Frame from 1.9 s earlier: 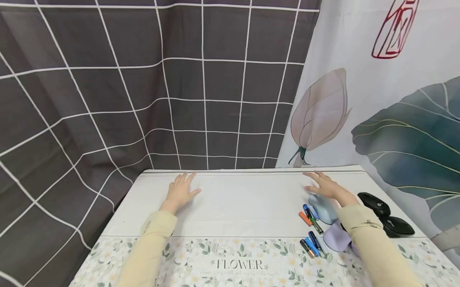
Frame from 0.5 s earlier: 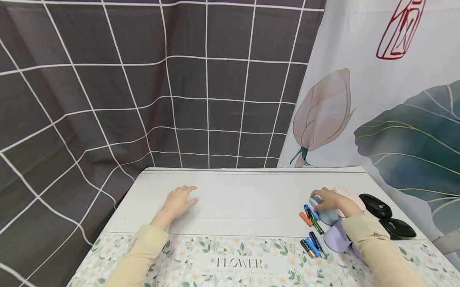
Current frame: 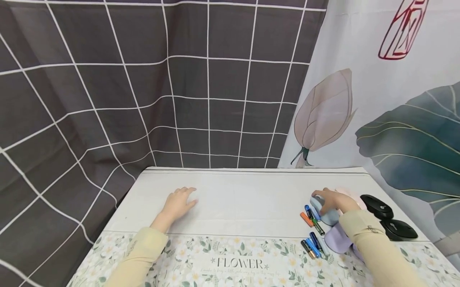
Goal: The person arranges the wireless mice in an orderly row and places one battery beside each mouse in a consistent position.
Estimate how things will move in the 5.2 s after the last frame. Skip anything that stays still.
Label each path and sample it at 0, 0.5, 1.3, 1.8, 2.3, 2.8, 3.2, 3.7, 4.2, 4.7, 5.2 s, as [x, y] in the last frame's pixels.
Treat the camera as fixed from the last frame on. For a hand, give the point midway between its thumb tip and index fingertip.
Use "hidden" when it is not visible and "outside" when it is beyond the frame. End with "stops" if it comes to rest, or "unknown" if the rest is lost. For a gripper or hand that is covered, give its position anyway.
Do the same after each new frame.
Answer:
light blue wireless mouse: [325, 210] [325, 209] [324, 207] [319, 202] [294, 193] [262, 189] [231, 190] [208, 196] [189, 202] stops
left hand: [198, 195] [195, 202] [188, 203] [182, 207] [180, 209] [174, 214] [168, 218] [168, 224] [171, 227] [174, 229] [176, 231]
right hand: [322, 207] [322, 207] [322, 202] [317, 195] [294, 184] [260, 182] [227, 182] [205, 186] [186, 193] stops

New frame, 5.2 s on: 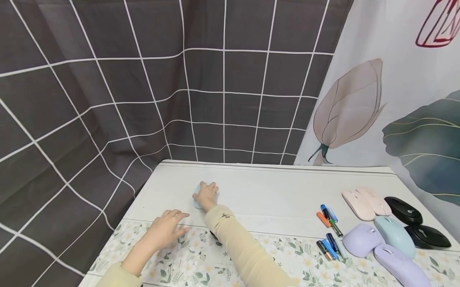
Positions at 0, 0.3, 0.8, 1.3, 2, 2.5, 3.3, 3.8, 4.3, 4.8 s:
left hand: [190, 224] [193, 226] [198, 215] [208, 196] [210, 188] [211, 195] stops
right hand: [199, 190] [200, 184] [210, 184] [226, 184] [250, 179] [275, 178] [292, 178] [308, 178] [340, 182] [355, 194]

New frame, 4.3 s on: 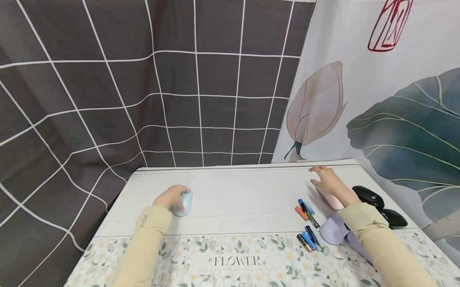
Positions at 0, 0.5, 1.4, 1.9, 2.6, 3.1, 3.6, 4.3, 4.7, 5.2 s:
pink wireless mouse: [330, 199] [330, 199] [330, 199] [328, 194] [328, 194] [328, 192] [325, 185] [313, 178] [294, 175] [271, 178]
right hand: [314, 176] [328, 186] [327, 191] [326, 191] [325, 191] [324, 189] [322, 177] [310, 168] [292, 166] [269, 169]

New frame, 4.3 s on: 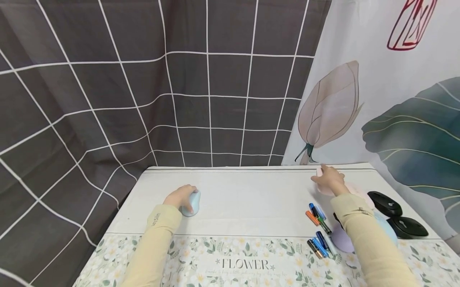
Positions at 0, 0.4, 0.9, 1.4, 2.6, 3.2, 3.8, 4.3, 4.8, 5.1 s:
pink wireless mouse: [326, 182] [306, 178] [281, 180] [260, 185] [223, 202] stops
right hand: [322, 171] [303, 169] [279, 171] [257, 177] [219, 195] [217, 196] [216, 192] [223, 200] [228, 209] [247, 210]

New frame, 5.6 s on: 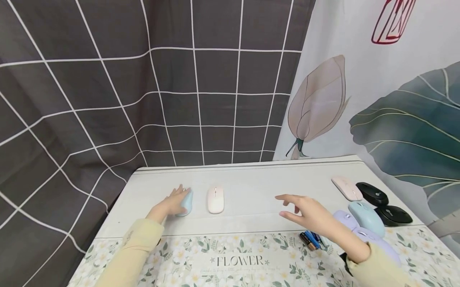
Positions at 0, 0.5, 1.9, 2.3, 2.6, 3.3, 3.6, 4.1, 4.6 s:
left hand: [190, 200] [205, 198] [222, 202] stops
right hand: [281, 205] [321, 198] [374, 184] [369, 187] [365, 194] [362, 235] [364, 245] [365, 247] [363, 237]

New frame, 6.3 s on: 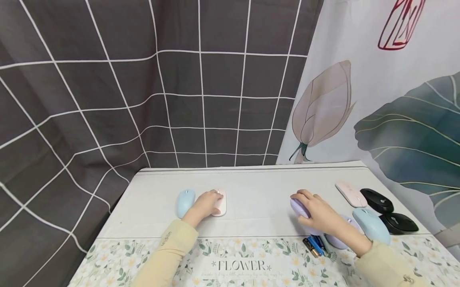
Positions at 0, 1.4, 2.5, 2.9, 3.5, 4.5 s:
lavender wireless mouse: [307, 216] [263, 203] [250, 201] stops
right hand: [300, 206] [257, 194] [246, 195] [245, 196] [244, 196] [260, 180]

